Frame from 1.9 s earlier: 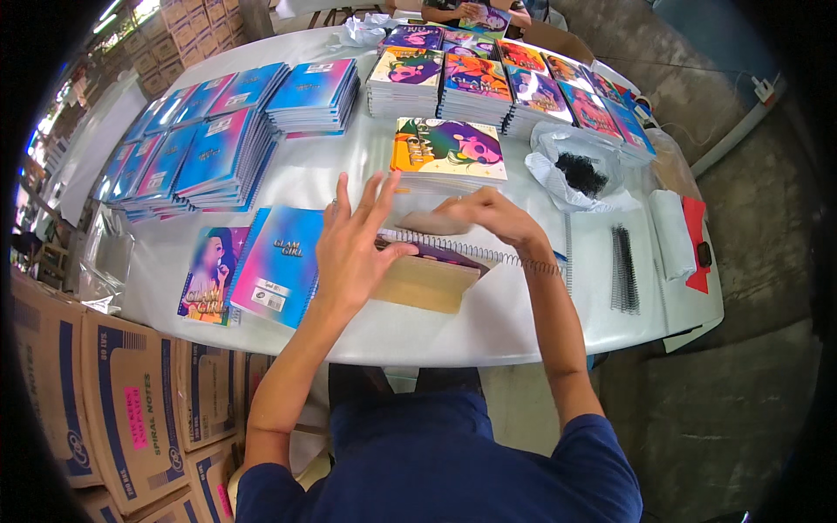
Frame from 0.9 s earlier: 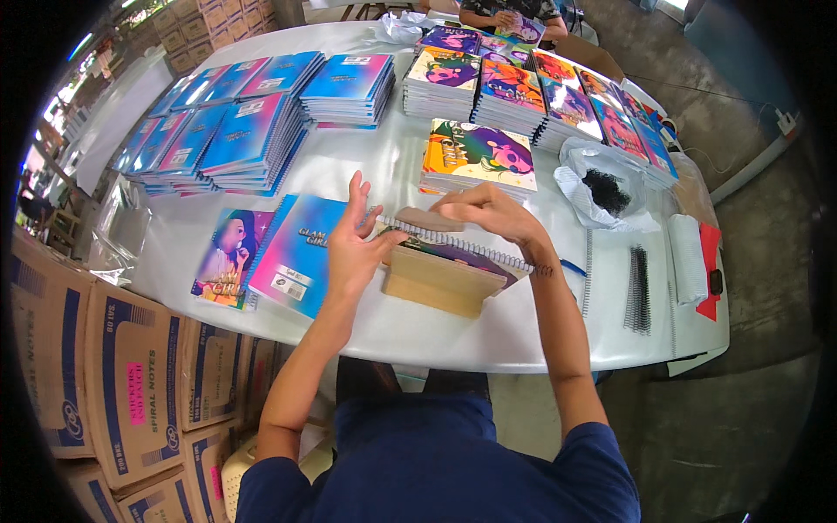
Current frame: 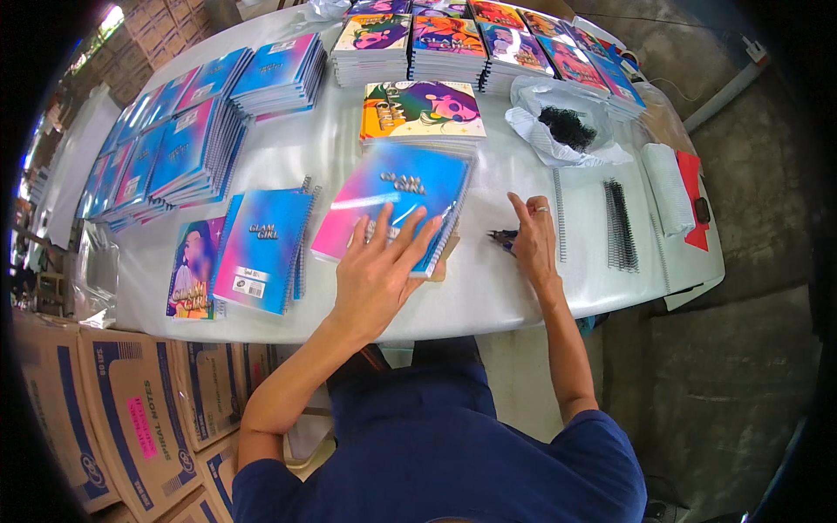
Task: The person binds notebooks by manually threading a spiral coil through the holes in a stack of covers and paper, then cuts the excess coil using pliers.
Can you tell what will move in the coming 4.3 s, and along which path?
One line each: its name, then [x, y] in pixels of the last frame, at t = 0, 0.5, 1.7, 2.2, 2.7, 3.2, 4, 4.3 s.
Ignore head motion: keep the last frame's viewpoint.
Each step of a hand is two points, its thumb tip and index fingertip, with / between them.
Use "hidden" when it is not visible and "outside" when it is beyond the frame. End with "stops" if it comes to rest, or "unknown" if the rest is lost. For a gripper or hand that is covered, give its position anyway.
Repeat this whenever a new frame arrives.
Glam Girl notebook: [395, 207] [391, 193] [263, 191] [251, 256] [257, 246] stops
Glam Girl notebook: [422, 110] [422, 110] [422, 110] [422, 110] [422, 110] [429, 109] [419, 212] [401, 221]
brown rubbing pad: [413, 187] [433, 188] stops
blue-handled pliers: [504, 238] [509, 236] [504, 207] stops
black spiral coil: [451, 220] [445, 200] [247, 157] [295, 250] [295, 247] [297, 235] stops
black spiral coil: [560, 216] [560, 216] [560, 216] [560, 216] [560, 216] [560, 216] [560, 216] [552, 196]
left hand: [426, 266]/[434, 216] [433, 249]/[437, 204] [166, 211]/[209, 134] [246, 252]/[235, 214] [264, 250]/[261, 209] [277, 211]/[269, 170] [357, 212]/[354, 168] [342, 225]/[306, 182]
right hand: [514, 219]/[511, 198] [510, 257]/[511, 232] [370, 203]/[377, 142] [297, 264]/[301, 228] [306, 242]/[294, 214] [472, 116]/[491, 122] [463, 246]/[459, 234] [523, 195]/[525, 182]

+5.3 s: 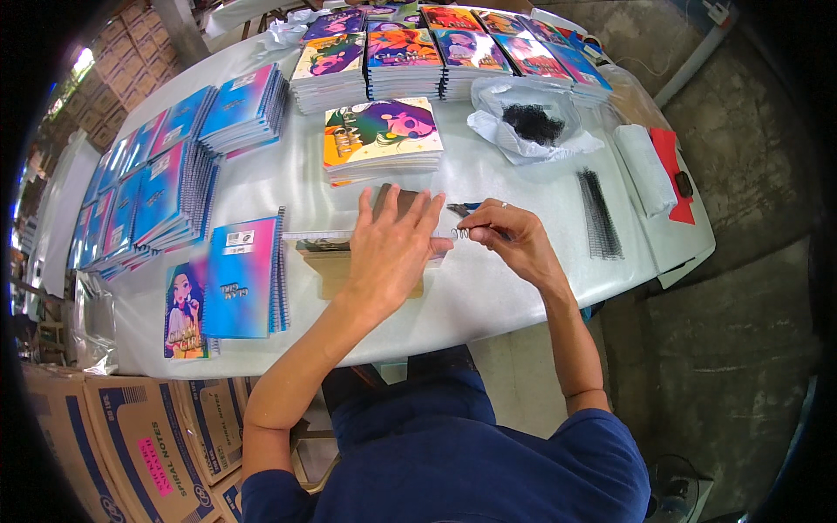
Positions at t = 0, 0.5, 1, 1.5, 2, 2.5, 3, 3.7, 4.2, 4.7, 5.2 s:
Glam Girl notebook: [353, 243] [350, 244] [359, 254] [357, 248] [344, 246] [353, 242] [363, 244] [354, 246] [350, 244] [330, 248] [340, 235]
brown rubbing pad: [399, 201] [399, 201] [399, 201] [399, 201] [421, 201] [427, 219] [416, 219] [382, 215] [363, 217] [340, 209] [343, 266]
black spiral coil: [490, 237] [503, 249] [529, 257] [532, 247] [478, 256] [467, 236] [453, 240] [421, 235] [391, 237] [331, 249] [341, 233]
left hand: [442, 243]/[440, 193] [442, 254]/[446, 206] [435, 268]/[447, 222] [460, 270]/[462, 219] [450, 262]/[453, 198] [427, 251]/[415, 174] [404, 253]/[387, 176] [373, 249]/[348, 171] [356, 249]/[322, 173] [343, 236]/[271, 171] [339, 236]/[319, 186]
right hand: [469, 235]/[463, 227] [473, 246]/[464, 237] [473, 269]/[467, 255] [469, 264]/[472, 260] [425, 216]/[413, 203] [457, 215]/[434, 214] [442, 212]/[422, 213] [409, 204]/[398, 211] [383, 204]/[373, 206] [392, 233]/[358, 175] [402, 269]/[364, 247]

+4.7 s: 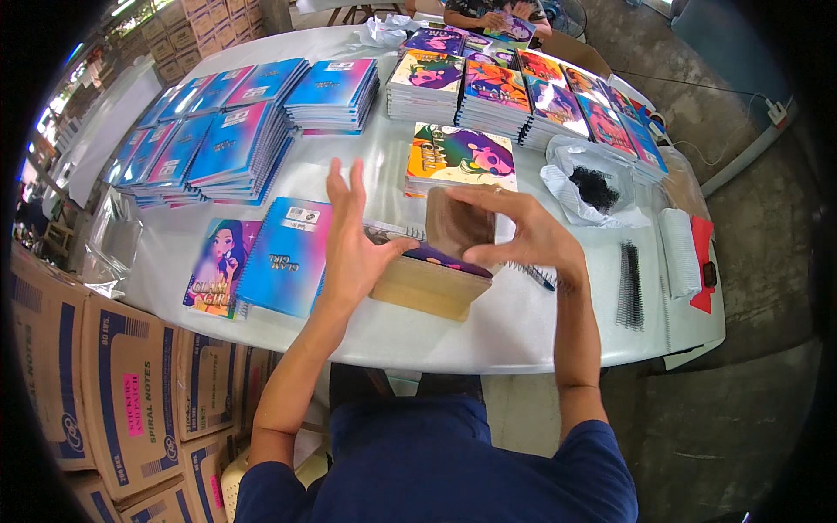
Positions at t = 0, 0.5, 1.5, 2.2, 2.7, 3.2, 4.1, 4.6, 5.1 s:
Glam Girl notebook: [429, 252] [430, 243] [429, 257] [436, 259] [443, 255] [412, 245] [398, 237] [290, 244] [285, 246]
brown rubbing pad: [458, 222] [439, 272] [461, 225] [436, 227] [438, 221] [463, 236] stops
blue-handled pliers: [535, 273] [535, 273] [535, 273] [535, 273] [535, 273] [532, 261] [459, 316] [534, 247] [547, 256]
black spiral coil: [464, 255] [477, 244] [462, 249] [446, 250] [449, 250] [473, 262] [457, 264] [327, 252] [358, 234]
left hand: [418, 245]/[373, 163] [410, 243]/[406, 191] [401, 245]/[342, 187] [385, 242]/[352, 196] [390, 228]/[390, 193] [423, 299]/[439, 243] [409, 276]/[430, 233] [303, 306]/[314, 258] [365, 235]/[360, 182]
right hand: [472, 256]/[454, 195] [464, 290]/[439, 260] [464, 232]/[442, 228] [453, 214]/[429, 215] [443, 239]/[435, 221] [530, 278]/[541, 255] [461, 324]/[452, 307] [533, 239]/[540, 223] [514, 171]/[527, 177]

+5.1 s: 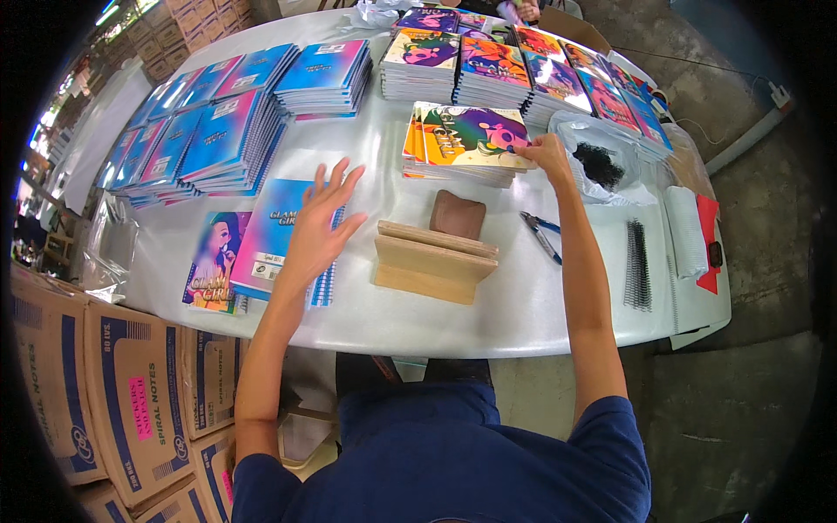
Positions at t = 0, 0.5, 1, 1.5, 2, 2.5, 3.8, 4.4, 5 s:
Glam Girl notebook: [476, 136] [483, 224] [448, 242] [440, 242] [440, 242] [426, 243] [425, 241] [428, 240] [443, 243]
brown rubbing pad: [458, 214] [458, 214] [458, 214] [458, 214] [458, 214] [458, 214] [515, 242] [503, 229] [475, 230]
black spiral coil: hidden hidden hidden hidden [629, 258] [568, 267] [532, 265] [531, 252] [512, 257]
left hand: [363, 220]/[355, 166] [418, 203]/[435, 171] [394, 231]/[381, 185] [339, 232]/[312, 188] [344, 231]/[312, 183] [504, 263]/[518, 221] [497, 262]/[509, 183] [479, 260]/[491, 179] [449, 252]/[457, 169]
right hand: [515, 148]/[529, 155] [518, 260]/[531, 243] [492, 279]/[500, 251] [625, 231]/[644, 231] [624, 226]/[626, 219] [544, 260]/[544, 246] [530, 244]/[509, 229] [525, 246]/[499, 230] [489, 231]/[473, 222]

